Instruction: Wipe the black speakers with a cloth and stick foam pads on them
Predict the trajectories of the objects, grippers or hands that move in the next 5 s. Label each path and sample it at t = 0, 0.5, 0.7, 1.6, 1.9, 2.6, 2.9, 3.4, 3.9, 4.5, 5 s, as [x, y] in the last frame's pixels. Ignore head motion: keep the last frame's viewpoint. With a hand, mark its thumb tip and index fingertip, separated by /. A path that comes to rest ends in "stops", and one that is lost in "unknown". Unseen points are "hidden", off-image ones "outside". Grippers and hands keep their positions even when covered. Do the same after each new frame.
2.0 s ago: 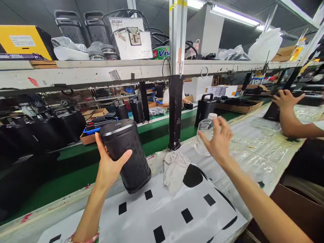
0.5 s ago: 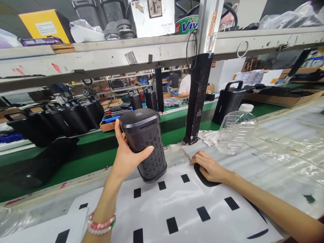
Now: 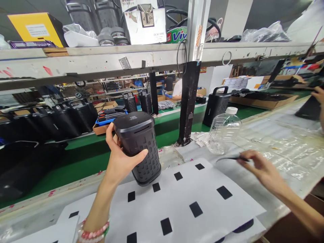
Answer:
black portable speaker with handle: [139, 147] [148, 153] [166, 168] [185, 180] [171, 185] [162, 182] [161, 182] [161, 182] [161, 184] [161, 184] [160, 189]
black foam pad with square cutout: [215, 165] [247, 145] [245, 140] [254, 148] [219, 170] [196, 180] [195, 178] [195, 179] [194, 178] [193, 178] [192, 181]
left hand: [146, 150]/[111, 123] [159, 161]/[124, 136] [173, 190]/[137, 162] [187, 212]/[155, 146] [187, 208]/[161, 147] [186, 212]/[159, 146] [187, 210]/[159, 146] [187, 211]/[159, 146] [188, 210]/[160, 147] [188, 209]/[163, 148] [189, 210]/[162, 153]

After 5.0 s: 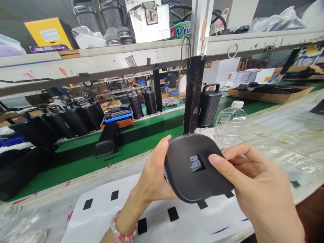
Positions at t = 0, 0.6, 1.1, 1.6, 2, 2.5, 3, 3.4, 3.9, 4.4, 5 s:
black portable speaker with handle: [169, 175] [181, 164] [134, 143] [160, 142] [165, 149] [157, 165] [160, 165] [160, 165] [160, 165] [160, 165] [166, 169]
white wiping cloth: hidden hidden [206, 134] [206, 134] [206, 134] [206, 134] [206, 134] [206, 134] [203, 134] [197, 138] [198, 139]
black foam pad with square cutout: [198, 166] [183, 160] hidden hidden hidden hidden hidden hidden hidden hidden hidden
left hand: [196, 196]/[170, 142] [184, 180]/[172, 146] unknown
right hand: [209, 156]/[224, 164] [190, 153]/[184, 128] [183, 140]/[171, 144] unknown

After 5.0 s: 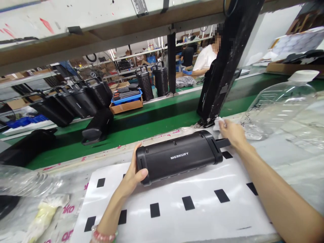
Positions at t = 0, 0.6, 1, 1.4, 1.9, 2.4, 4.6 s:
black portable speaker with handle: [179, 157] [172, 160] [171, 161] [174, 161] [178, 160] [179, 160] [182, 160]
white wiping cloth: [218, 125] [173, 142] [184, 150] [193, 150] [203, 147] outside [254, 107]
right hand: [221, 121]/[220, 123] [181, 156]/[174, 147] [185, 163]/[176, 155] [192, 162]/[185, 151] [209, 156]/[204, 149] outside/[289, 89] [259, 122]/[241, 118]

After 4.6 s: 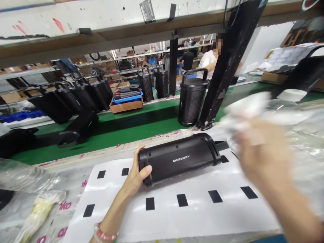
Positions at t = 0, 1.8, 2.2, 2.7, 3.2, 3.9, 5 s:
white wiping cloth: [248, 113] [236, 164] [228, 156] [229, 156] [229, 156] [229, 156] [219, 146]
right hand: [252, 127]/[236, 122] [250, 148]/[232, 143] [217, 155]/[217, 144] [218, 156]/[220, 147] [218, 157]/[220, 148] [218, 157]/[221, 148] [223, 144]/[215, 127]

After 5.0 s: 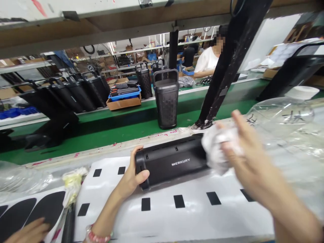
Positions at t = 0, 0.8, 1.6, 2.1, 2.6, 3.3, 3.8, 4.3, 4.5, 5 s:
black portable speaker with handle: [176, 162] [181, 151] [180, 159] [179, 157] [178, 155] [173, 152] [175, 156] [183, 162] [178, 168] [185, 166]
white wiping cloth: [220, 147] [191, 172] [182, 167] [177, 164] [236, 154] [197, 152] [212, 147] [260, 166] [213, 150] [240, 154]
left hand: [148, 168]/[142, 148] [141, 181]/[142, 147] [146, 169]/[143, 147] [152, 174]/[143, 149] [155, 182]/[149, 154] [159, 178]/[136, 142] [153, 176]/[140, 144] [163, 196]/[145, 148] [161, 197]/[149, 153] [157, 194]/[149, 155]
right hand: [225, 145]/[216, 126] [173, 174]/[162, 157] unknown

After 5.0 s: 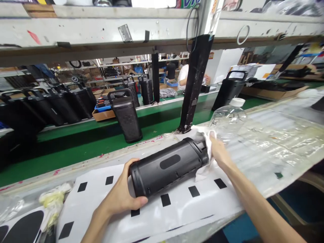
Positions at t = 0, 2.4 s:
black portable speaker with handle: [168, 166] [165, 150]
white wiping cloth: [207, 150] [181, 168]
left hand: [144, 196]/[136, 160] [149, 166]/[145, 149]

